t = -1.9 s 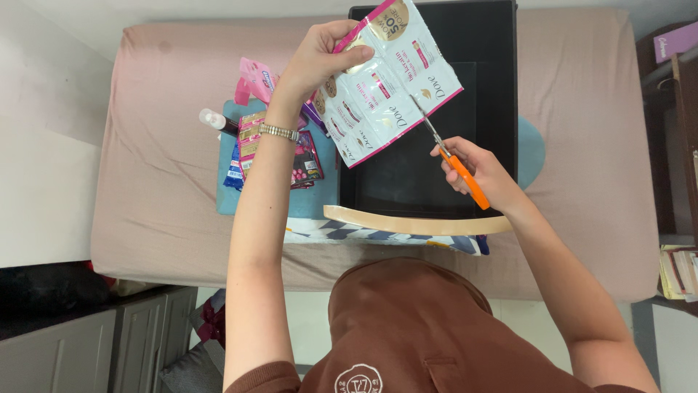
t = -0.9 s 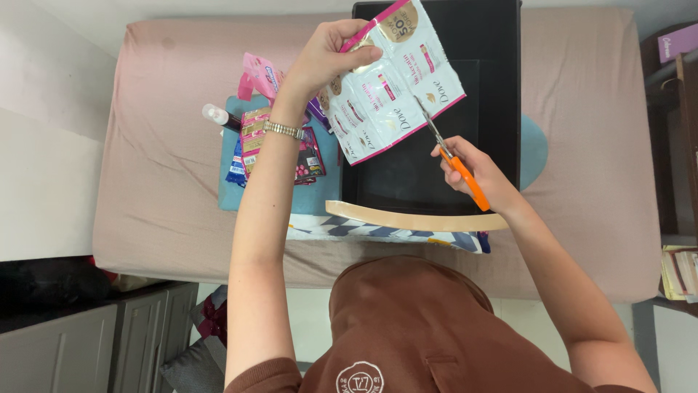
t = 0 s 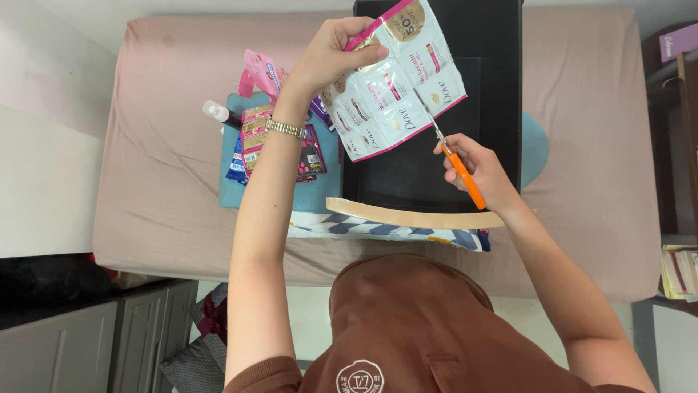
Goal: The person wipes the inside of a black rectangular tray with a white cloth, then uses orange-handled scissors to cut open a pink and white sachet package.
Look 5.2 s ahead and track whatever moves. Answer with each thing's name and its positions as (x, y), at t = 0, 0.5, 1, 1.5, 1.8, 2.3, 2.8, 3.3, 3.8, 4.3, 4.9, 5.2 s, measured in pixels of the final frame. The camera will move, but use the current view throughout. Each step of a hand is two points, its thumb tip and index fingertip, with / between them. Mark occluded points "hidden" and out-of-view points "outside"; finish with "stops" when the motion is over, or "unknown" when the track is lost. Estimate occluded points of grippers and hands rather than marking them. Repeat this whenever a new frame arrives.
orange-handled scissors: (450, 155) (449, 154) (451, 152) (449, 151) (449, 151) (447, 151) (447, 151) (449, 146) (445, 146) stops
pink and white Dove sachet strip: (390, 85) (389, 84) (395, 88) (394, 89) (396, 88) (395, 87) (394, 87) (397, 93) (396, 94) (396, 93) (391, 98) (389, 102)
left hand: (385, 55)/(390, 40) (384, 52)/(391, 34) (392, 60)/(397, 43) (393, 63)/(398, 49) (396, 61)/(400, 48) (396, 60)/(402, 45) (395, 60)/(399, 49) (402, 70)/(408, 55) (401, 72)/(409, 53) (403, 70)/(409, 55) (403, 70)/(404, 57) (404, 77)/(409, 59)
right hand: (437, 175)/(436, 154) (436, 174)/(437, 154) (441, 166)/(433, 152) (440, 164)/(429, 146) (439, 166)/(431, 148) (434, 166)/(433, 147) (435, 163)/(433, 146) (442, 157)/(429, 140) (434, 158)/(429, 135) (431, 158)/(432, 138) (435, 153)/(430, 136) (443, 155)/(428, 152)

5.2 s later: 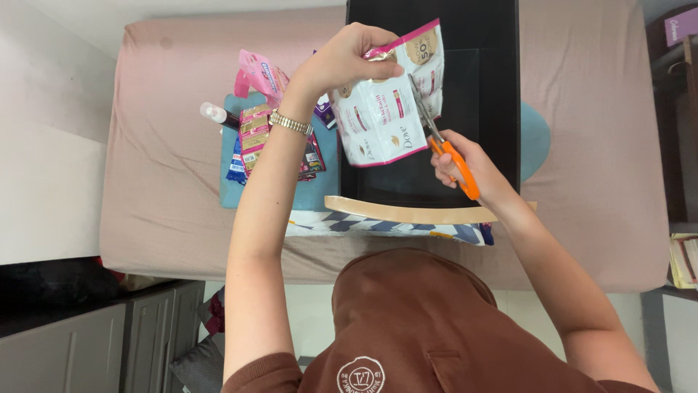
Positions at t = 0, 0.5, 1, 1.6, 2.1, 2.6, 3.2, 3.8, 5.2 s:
orange-handled scissors: (442, 143) (438, 141) (437, 139) (437, 139) (437, 137) (438, 132) (437, 133) (437, 132) (464, 130)
pink and white Dove sachet strip: (387, 100) (389, 109) (390, 108) (383, 112) (391, 110) (392, 118) (392, 119) (393, 122) (388, 119)
left hand: (401, 75)/(407, 56) (405, 86)/(417, 59) (408, 83)/(422, 48) (405, 84)/(417, 33) (402, 89)/(425, 48) (407, 97)/(435, 54) (411, 96)/(436, 54) (408, 99)/(435, 54) (397, 89)/(418, 39)
right hand: (442, 153)/(428, 150) (430, 152)/(420, 138) (425, 151)/(422, 135) (426, 150)/(423, 138) (427, 148)/(424, 140) (431, 143)/(422, 134) (425, 146)/(421, 131) (429, 144)/(422, 131) (451, 147)/(450, 118)

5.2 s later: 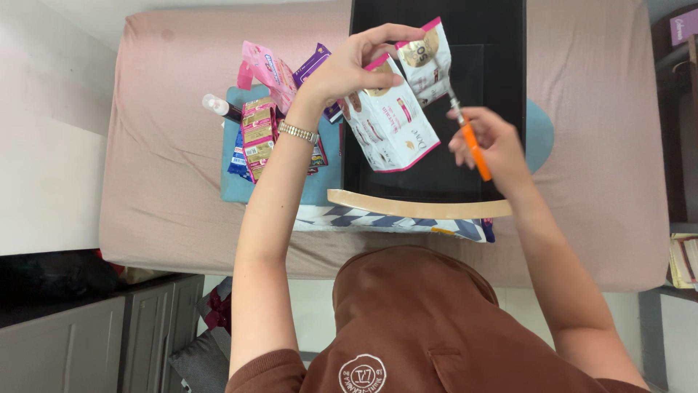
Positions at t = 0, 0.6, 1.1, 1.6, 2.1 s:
orange-handled scissors: (466, 129) (485, 78) (557, 59) (540, 66) (479, 101)
pink and white Dove sachet strip: (389, 118) (411, 136) (423, 141) (423, 146) (413, 131)
single pink and white Dove sachet: (426, 62) (451, 97) (492, 69) (478, 64) (454, 29)
left hand: (398, 87)/(420, 37) (426, 110)/(447, 76) (421, 114)/(430, 91) (437, 76)/(440, 69) (418, 40)/(424, 42)
right hand: (452, 146)/(452, 117) (462, 99)/(481, 71) (535, 56)/(548, 40) (520, 60)/(523, 55) (452, 119)/(466, 97)

